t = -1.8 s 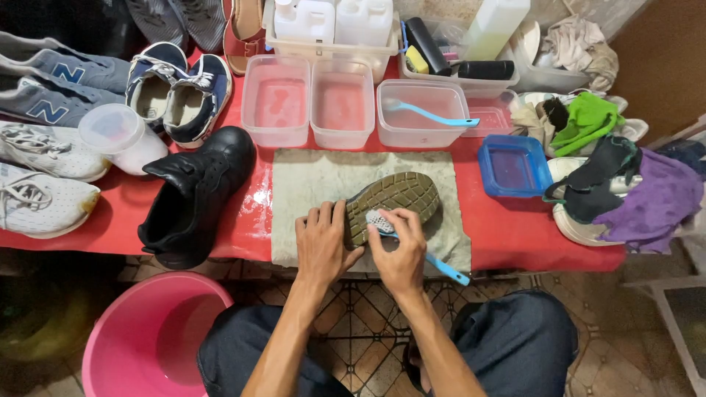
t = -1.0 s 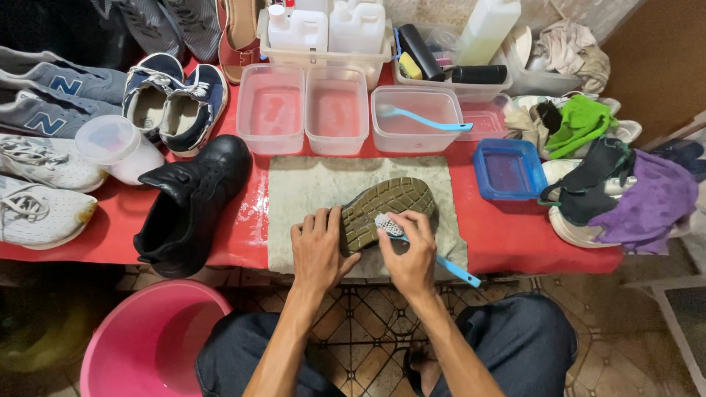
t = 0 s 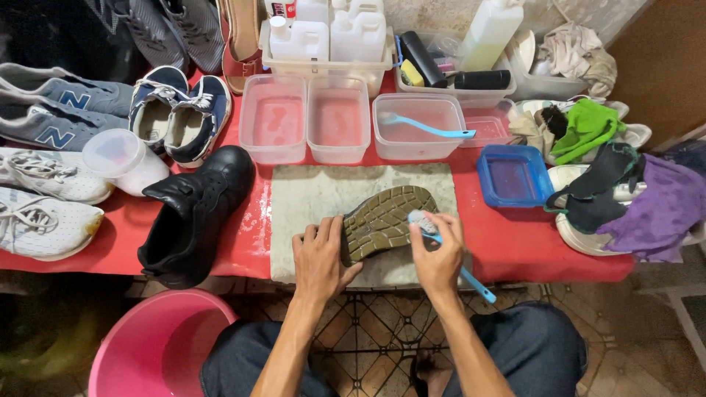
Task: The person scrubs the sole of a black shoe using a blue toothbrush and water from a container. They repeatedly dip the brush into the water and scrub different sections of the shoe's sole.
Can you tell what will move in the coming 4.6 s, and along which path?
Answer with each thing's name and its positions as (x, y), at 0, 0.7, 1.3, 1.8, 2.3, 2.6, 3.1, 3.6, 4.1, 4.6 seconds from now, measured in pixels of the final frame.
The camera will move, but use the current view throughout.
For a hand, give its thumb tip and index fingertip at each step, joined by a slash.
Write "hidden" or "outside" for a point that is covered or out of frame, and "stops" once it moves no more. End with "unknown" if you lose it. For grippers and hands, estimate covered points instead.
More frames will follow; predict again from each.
light blue toothbrush-style brush: (452, 257) (425, 264) (451, 252) (460, 249) (470, 239) (450, 269) (443, 273) (442, 272) (427, 270) (441, 277)
right hand: (413, 228)/(424, 216) (377, 239)/(387, 225) (412, 224)/(422, 213) (421, 221)/(429, 209) (436, 205)/(447, 195) (410, 239)/(419, 226) (398, 246)/(407, 233) (394, 248)/(402, 233) (378, 248)/(386, 233) (402, 243)/(412, 231)

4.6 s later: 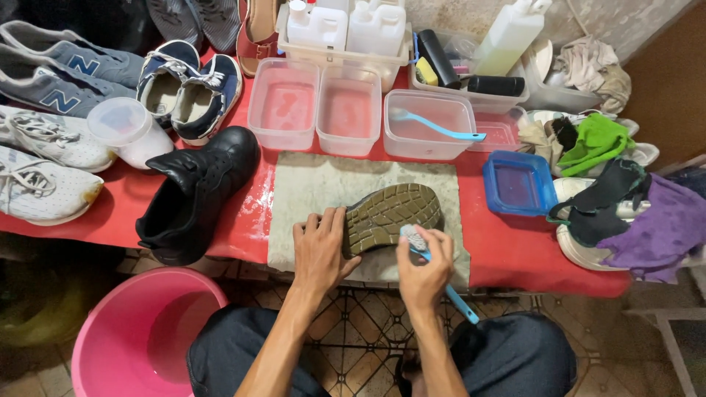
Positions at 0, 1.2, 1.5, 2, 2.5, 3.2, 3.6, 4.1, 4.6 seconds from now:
light blue toothbrush-style brush: (440, 277) (451, 268) (453, 267) (432, 275) (460, 262) (468, 252) (466, 263) (461, 235) (463, 237)
right hand: (404, 240)/(415, 229) (411, 241)/(422, 227) (416, 238)/(426, 227) (389, 243)/(401, 231) (429, 226)/(442, 216) (442, 212)/(454, 207) (435, 221)/(448, 214) (445, 203)/(455, 200) (445, 212)/(455, 208)

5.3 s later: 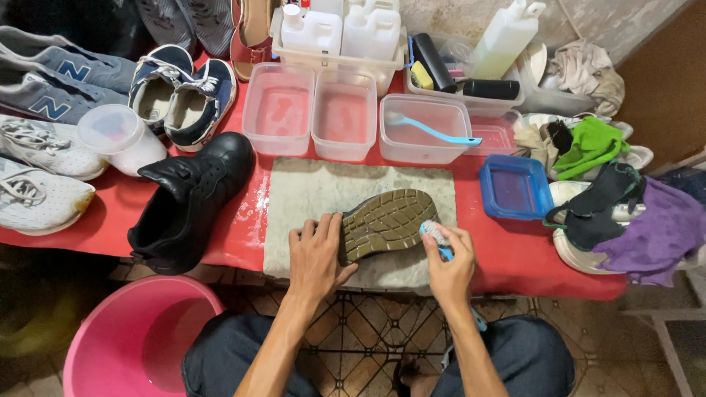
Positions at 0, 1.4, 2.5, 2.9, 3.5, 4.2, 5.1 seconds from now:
light blue toothbrush-style brush: (452, 270) (429, 276) (463, 261) (462, 262) (461, 253) (439, 281) (425, 290)
right hand: (424, 236)/(435, 229) (388, 249)/(398, 234) (440, 217)/(449, 212) (436, 216)/(448, 212) (440, 211)/(450, 208) (403, 245)/(417, 233) (390, 251)/(403, 237)

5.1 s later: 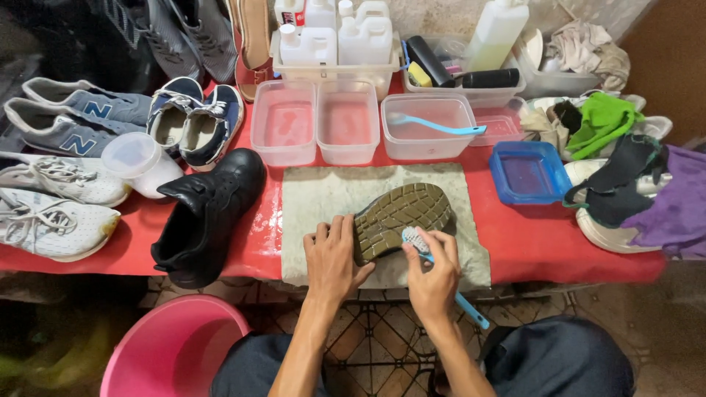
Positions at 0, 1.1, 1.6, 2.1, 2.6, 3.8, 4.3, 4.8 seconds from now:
light blue toothbrush-style brush: (446, 281) (436, 280) (431, 260) (446, 267) (452, 274) (445, 261) (479, 271) (488, 244)
right hand: (405, 245)/(417, 229) (386, 257)/(391, 237) (376, 236)/(384, 218) (400, 243)/(407, 222) (404, 249)/(411, 229) (395, 236)/(401, 217) (444, 238)/(453, 223) (458, 216)/(470, 193)

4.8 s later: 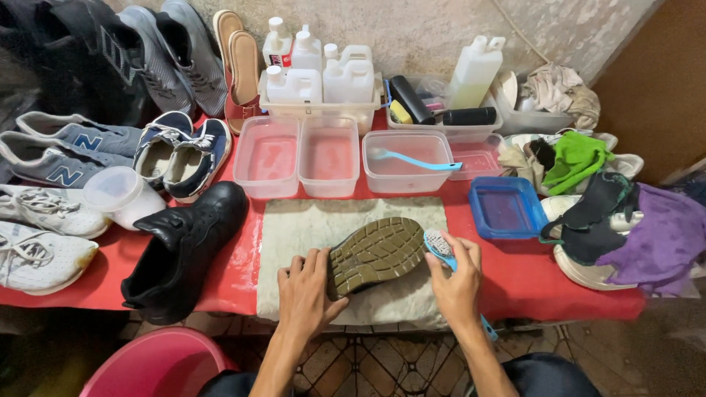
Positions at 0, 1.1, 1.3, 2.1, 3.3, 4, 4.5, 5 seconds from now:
black shoe with olive-brown sole: (364, 257) (364, 259) (365, 259) (365, 258) (342, 258) (341, 233) (356, 228) (367, 237)
light blue toothbrush-style brush: (460, 285) (451, 165) (438, 167) (452, 178) (365, 153) (360, 233) (356, 231) (389, 254)
left hand: (348, 301)/(326, 250) (349, 301)/(325, 250) (349, 302)/(325, 250) (349, 302)/(326, 250) (345, 298)/(292, 250) (338, 262)/(310, 204) (363, 265)/(320, 194) (371, 278)/(330, 205)
right hand: (431, 256)/(442, 233) (439, 163)/(433, 167) (438, 163)/(429, 172) (448, 171)/(438, 168) (355, 151)/(351, 145) (365, 247)/(344, 210) (365, 248)/(349, 210) (394, 266)/(383, 231)

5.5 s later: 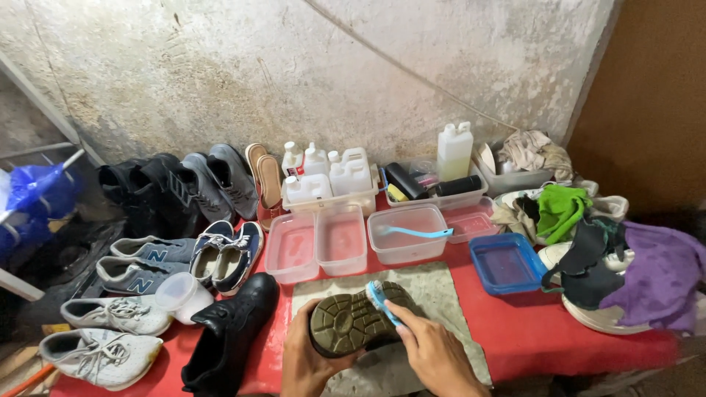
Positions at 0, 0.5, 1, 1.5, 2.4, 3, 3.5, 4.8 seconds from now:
black shoe with olive-brown sole: (362, 318) (325, 319) (306, 321) (300, 318) (318, 309) (292, 317) (297, 305) (309, 308)
light blue toothbrush-style brush: (396, 321) (391, 333) (361, 327) (340, 334) (322, 315) (310, 301) (326, 314) (331, 332)
left hand: (363, 352)/(325, 300) (326, 355)/(292, 290) (317, 366)/(277, 287) (310, 353)/(278, 296) (262, 339)/(256, 314) (310, 333)/(282, 275) (312, 328)/(281, 276) (322, 330)/(291, 277)
right hand: (401, 329)/(386, 302) (390, 338)/(381, 315) (360, 335)/(345, 306) (335, 344)/(324, 314) unknown

